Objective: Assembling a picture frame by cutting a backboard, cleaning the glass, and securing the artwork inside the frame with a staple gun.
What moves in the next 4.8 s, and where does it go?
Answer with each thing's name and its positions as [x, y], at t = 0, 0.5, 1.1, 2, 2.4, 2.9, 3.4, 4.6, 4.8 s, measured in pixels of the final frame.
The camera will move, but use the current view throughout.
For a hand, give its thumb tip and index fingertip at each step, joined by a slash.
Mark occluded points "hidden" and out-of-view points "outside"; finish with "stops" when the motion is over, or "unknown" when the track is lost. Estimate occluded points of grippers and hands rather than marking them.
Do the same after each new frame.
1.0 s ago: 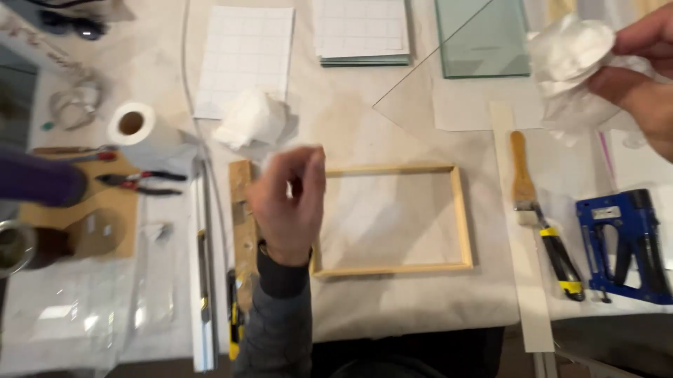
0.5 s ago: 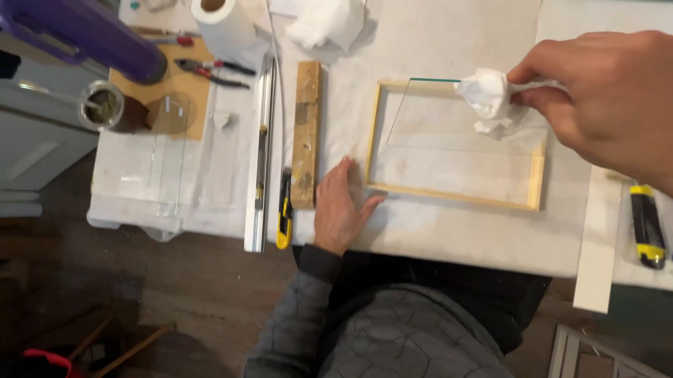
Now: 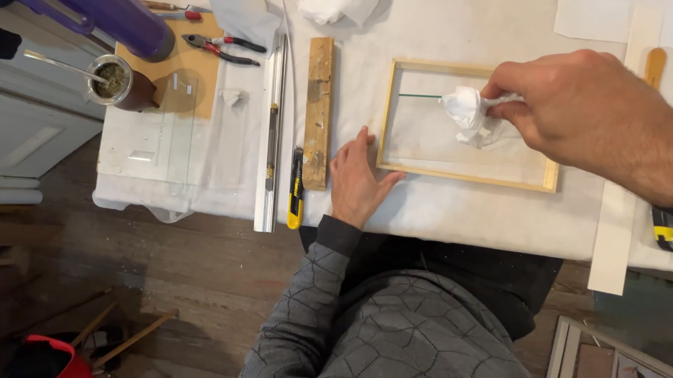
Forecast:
light wooden picture frame: [471, 126] [471, 126] [471, 126] [471, 126] [471, 126] [473, 125] [482, 110] [457, 126] [467, 136]
clear glass pane: [473, 131] [471, 128] [474, 124] [473, 120] [471, 118] [476, 124] [486, 111] [457, 128] [466, 138]
crumpled white paper tissue: [466, 111] [461, 113] [456, 102] [448, 74] [490, 105] [550, 150] [575, 139] [545, 173] [558, 185]
left hand: [403, 178]/[361, 127] [404, 174]/[366, 126] [405, 173]/[367, 128] [407, 168]/[372, 125] [405, 158]/[368, 121] [382, 126]/[375, 112] [371, 121]/[374, 102] [371, 129]/[368, 113] [370, 128]/[370, 114]
right hand: [493, 112]/[497, 95] [485, 114]/[489, 98] [480, 102]/[483, 86] [463, 59]/[461, 60] [577, 7]/[575, 16] [572, 150]/[568, 145] [588, 145]/[594, 139] [569, 177]/[565, 173] [580, 189]/[576, 187]

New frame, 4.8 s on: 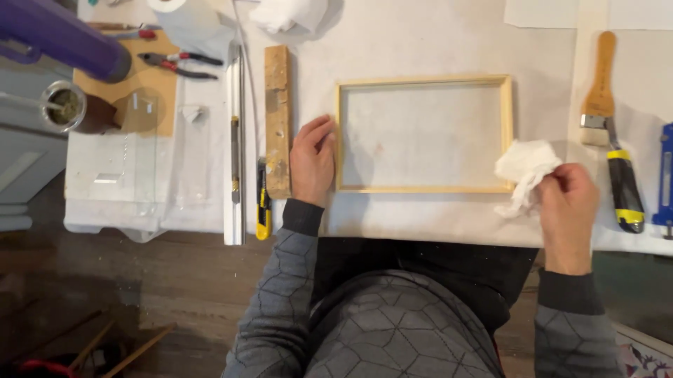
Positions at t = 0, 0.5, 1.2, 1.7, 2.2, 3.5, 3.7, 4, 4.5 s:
light wooden picture frame: [425, 134] [424, 133] [425, 134] [429, 135] [439, 132] [430, 133] [429, 114] [427, 104] [427, 102]
clear glass pane: [424, 136] [422, 135] [425, 136] [430, 136] [439, 133] [428, 134] [428, 116] [426, 107] [426, 104]
crumpled white paper tissue: [525, 172] [513, 57] [405, 18] stops
left hand: [330, 135]/[329, 121] [328, 137]/[331, 126] [342, 130]/[344, 116] [337, 129]/[336, 106] [341, 123]/[339, 98] [347, 186]/[336, 153] [348, 171]/[335, 142] [347, 161]/[334, 138] [274, 92]/[264, 90]
right hand: [545, 175]/[541, 173] [542, 46]/[544, 49] [506, 160]/[514, 141] [510, 166]/[523, 146] [564, 130]/[576, 118] [495, 199]/[513, 171] [493, 181]/[511, 154] [492, 169]/[512, 146] [491, 166]/[513, 146]

